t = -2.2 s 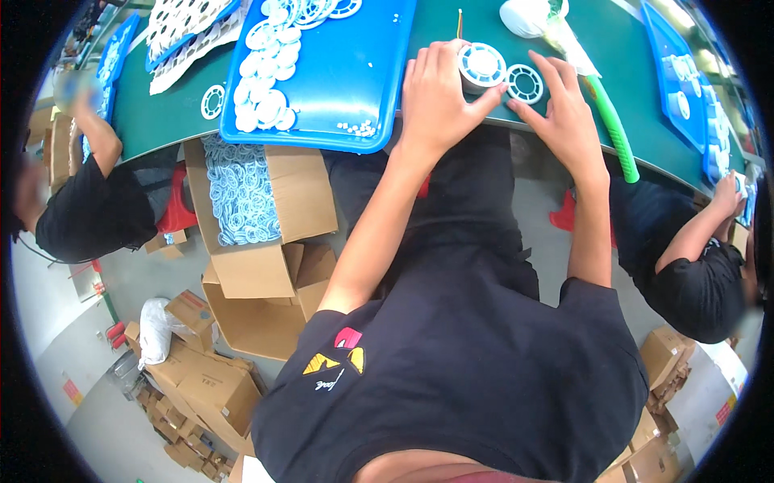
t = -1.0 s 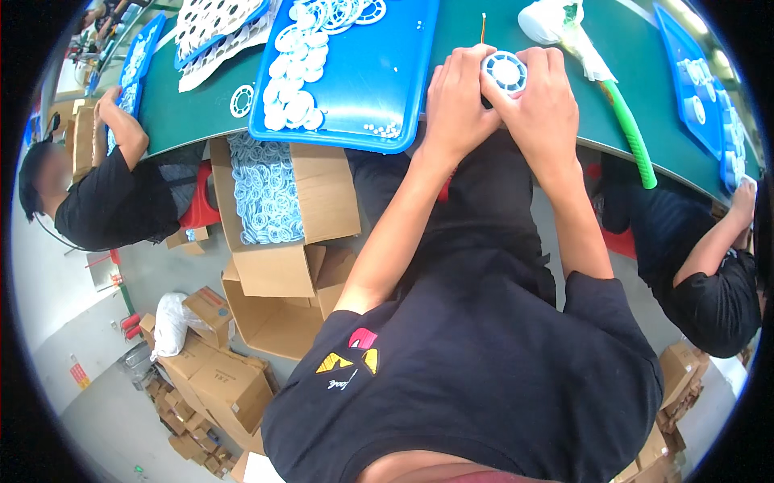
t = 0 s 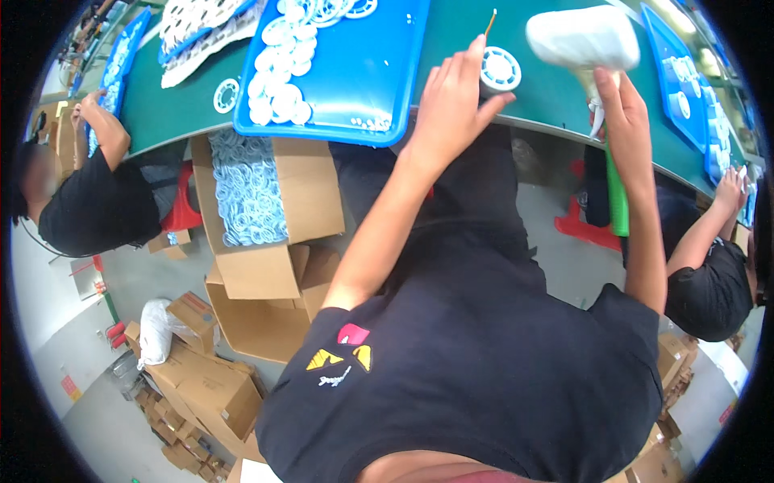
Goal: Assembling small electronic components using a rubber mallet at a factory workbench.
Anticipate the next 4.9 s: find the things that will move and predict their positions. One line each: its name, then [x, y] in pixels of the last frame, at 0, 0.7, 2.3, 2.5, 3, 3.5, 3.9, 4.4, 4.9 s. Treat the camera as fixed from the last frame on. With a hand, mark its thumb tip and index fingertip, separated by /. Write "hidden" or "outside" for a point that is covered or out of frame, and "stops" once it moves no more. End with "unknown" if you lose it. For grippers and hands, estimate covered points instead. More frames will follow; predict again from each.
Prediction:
grey cylindrical motor with wire: [497, 72] hidden [689, 81] [680, 75] [672, 75] [670, 71] [673, 75] [678, 80] [678, 80]
green-handled mallet with white wrapped head: [595, 85] [550, 99] [635, 69] stops
left hand: [509, 100]/[482, 37] [497, 97]/[451, 38] [501, 110]/[486, 75] [492, 112]/[477, 80] stops
right hand: [596, 71]/[582, 73] [536, 114]/[533, 61] [671, 72]/[692, 73] [666, 75]/[684, 77] [666, 82]/[674, 73] [661, 78]/[674, 71] [654, 58]/[667, 53] outside outside

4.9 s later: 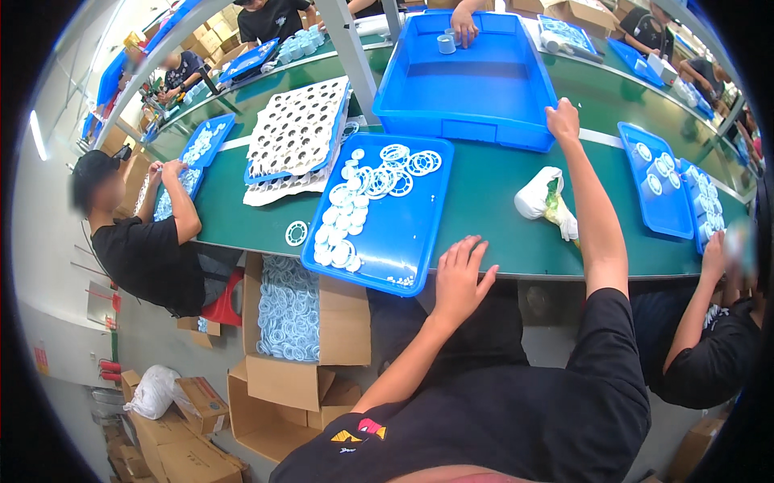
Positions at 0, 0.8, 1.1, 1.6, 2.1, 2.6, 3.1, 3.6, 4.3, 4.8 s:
large deep blue plastic bin: [466, 78] [466, 79] [465, 79] [469, 73] [471, 67] [475, 63] [469, 75] [481, 169] stops
grey cylindrical motor with wire: [446, 45] [446, 45] [446, 45] [446, 45] [446, 45] [446, 45] [446, 45] [446, 45] [495, 152] [506, 215]
grey cylindrical motor with wire: hidden [451, 35] [451, 35] [451, 35] [451, 35] [451, 35] [451, 35] [451, 35] [458, 151] [462, 175]
right hand: [550, 107]/[558, 106] [552, 107]/[562, 107] [552, 109]/[560, 109] [551, 109]/[559, 109] [551, 109]/[559, 109] [554, 112]/[562, 112] [551, 106]/[561, 107] [454, 98]/[447, 76] [493, 150]/[479, 140] [555, 218]/[569, 195]

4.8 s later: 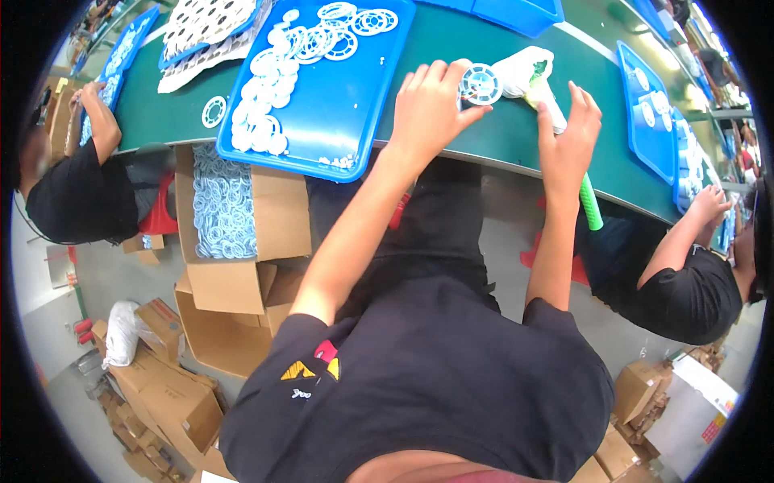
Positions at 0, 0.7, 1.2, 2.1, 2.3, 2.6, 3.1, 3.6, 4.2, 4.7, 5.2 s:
grey cylindrical motor with wire: [480, 86] [485, 96] [493, 134] [476, 99] [472, 100] [474, 108] [458, 104] [467, 115] [473, 109] [478, 109] [482, 110]
grey cylindrical motor with wire: [433, 23] [437, 60] stops
small white plastic disc: hidden hidden hidden hidden hidden [271, 62] [350, 77] [419, 90] [479, 108] stops
white slotted plastic ring: [379, 21] [379, 21] [379, 21] [379, 21] [379, 21] [379, 21] [379, 21] [379, 21] outside [480, 101] [483, 107]
left hand: [484, 111]/[462, 67] [445, 115]/[424, 79] [502, 150]/[477, 90] [495, 123]/[470, 71] [492, 122]/[468, 68] [492, 132]/[475, 83] [488, 129]/[467, 80] [482, 134]/[470, 91] [489, 134]/[475, 80] stops
right hand: [539, 104]/[560, 85] [476, 104]/[491, 81] [486, 113]/[488, 109] [294, 92]/[282, 82] [290, 89]/[280, 78] [279, 92]/[269, 82] [363, 91]/[368, 65] [453, 71]/[455, 58] [400, 16]/outside [494, 132]/[487, 80] [492, 133]/[484, 88]

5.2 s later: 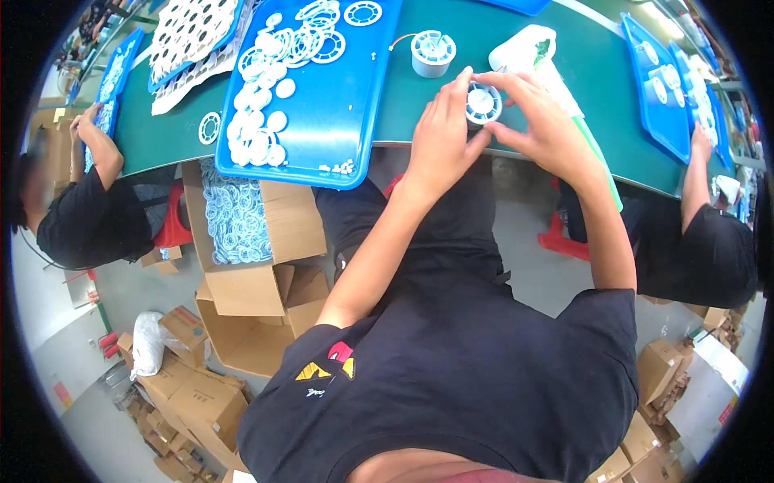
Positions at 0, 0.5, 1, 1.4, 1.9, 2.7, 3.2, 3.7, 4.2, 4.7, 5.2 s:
green-handled mallet with white wrapped head: [560, 92] [560, 92] [560, 92] [552, 91] [566, 112] [583, 136] [569, 103] [568, 90] [558, 141] [563, 127] [563, 127]
grey cylindrical motor with wire: [481, 106] [484, 105] [483, 106] [482, 108] [484, 105] [489, 104] [494, 102] [501, 101] [558, 65] stops
grey cylindrical motor with wire: [432, 53] [432, 53] [432, 53] [432, 53] [432, 53] [432, 53] [432, 53] [432, 53] [438, 58] [442, 83] [455, 96]
small white plastic disc: [483, 103] [485, 103] [484, 104] [483, 105] [485, 102] [491, 100] [498, 97] [504, 97] [562, 62] stops
white slotted plastic ring: [483, 103] [485, 103] [484, 104] [482, 105] [483, 102] [490, 101] [497, 97] [504, 98] [562, 62] stops
left hand: [489, 132]/[467, 68] [488, 132]/[464, 71] [493, 130]/[467, 75] [504, 122]/[468, 80] [508, 122]/[473, 74] [511, 119]/[471, 66] [508, 120]/[480, 66] [496, 113]/[476, 75] [466, 80]/[417, 39] [461, 98]/[432, 58] [476, 107]/[456, 63]
right hand: [495, 128]/[482, 80] [490, 128]/[491, 83] [488, 130]/[491, 87] [518, 97]/[531, 64] [569, 93]/[561, 94] [577, 118]/[568, 117] [564, 89]/[557, 92] [545, 91]/[546, 72] [537, 136]/[554, 101] [439, 65]/[438, 51] [431, 26]/[431, 10]

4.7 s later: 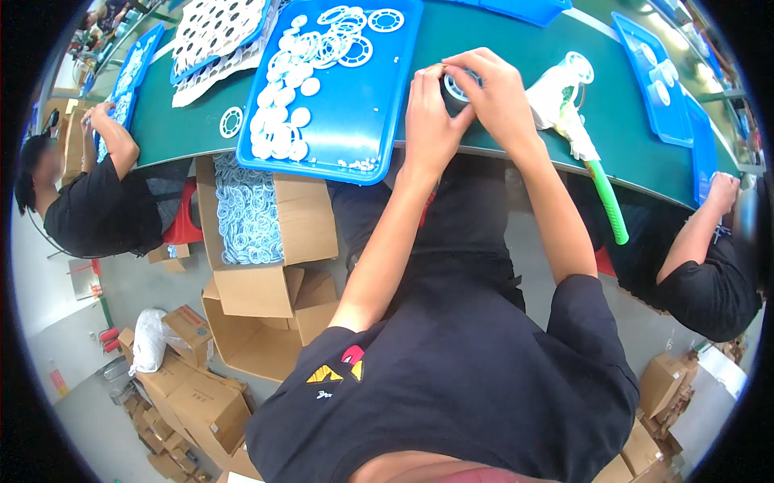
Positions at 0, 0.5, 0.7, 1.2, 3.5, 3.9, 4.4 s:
grey cylindrical motor with wire: [460, 87] [474, 100] [480, 98] hidden [469, 92] stops
small white plastic disc: hidden [308, 89] [304, 88] [407, 50] [472, 88] stops
white slotted plastic ring: [385, 21] [385, 21] [385, 21] [385, 21] [470, 86] [476, 93] [475, 91]
left hand: [476, 103]/[449, 65] [490, 113]/[471, 70] [499, 117]/[481, 74] [488, 111]/[463, 72] [482, 116]/[455, 81] [479, 115]/[460, 79] [477, 115]/[460, 77]
right hand: [456, 71]/[456, 57] [449, 34]/[448, 19] [331, 92]/[311, 81] [406, 56]/[404, 48] [466, 107]/[469, 65] [472, 112]/[474, 71] [475, 112]/[471, 71]

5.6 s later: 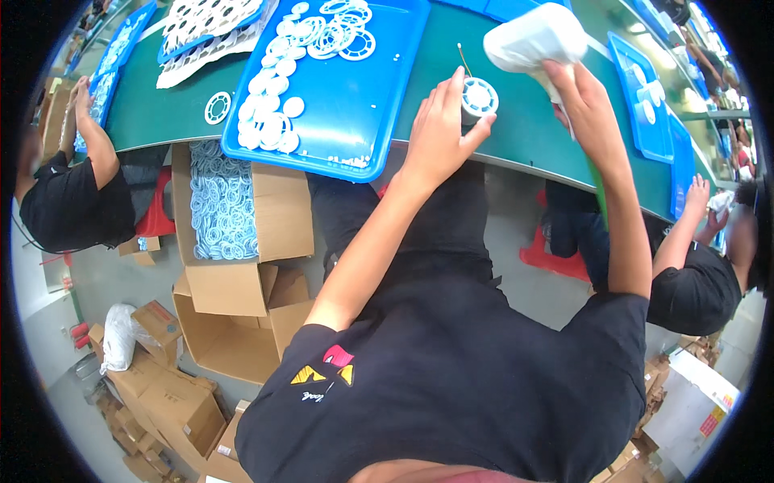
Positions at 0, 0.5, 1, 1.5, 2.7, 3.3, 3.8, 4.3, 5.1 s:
green-handled mallet with white wrapped head: [556, 85] [552, 147] [547, 112] [540, 67] [523, 104] stops
grey cylindrical motor with wire: [476, 101] [475, 97] [472, 106] [475, 101] [568, 57] [660, 91] [659, 93] hidden hidden
small white plastic disc: [479, 97] [480, 92] [482, 100] [484, 96] [566, 59] hidden hidden hidden hidden
white slotted plastic ring: [479, 97] [478, 93] [476, 102] [479, 98] [578, 60] [662, 91] [663, 93] hidden hidden
pair of grey cylindrical motors: hidden hidden hidden hidden outside outside outside outside [506, 41]
left hand: [491, 117]/[461, 67] [487, 121]/[446, 56] [487, 125]/[433, 58] [491, 123]/[438, 56] [482, 123]/[459, 84] [475, 123]/[460, 93] [480, 124]/[467, 94] [477, 152]/[470, 122] [512, 99]/[486, 34]
right hand: [541, 65]/[534, 68] [540, 147]/[543, 139] [514, 117]/[522, 80] [518, 58]/[521, 48] [542, 62]/[570, 42] [644, 90]/[663, 99] [588, 11]/[601, 9] outside [488, 82]/[472, 64]

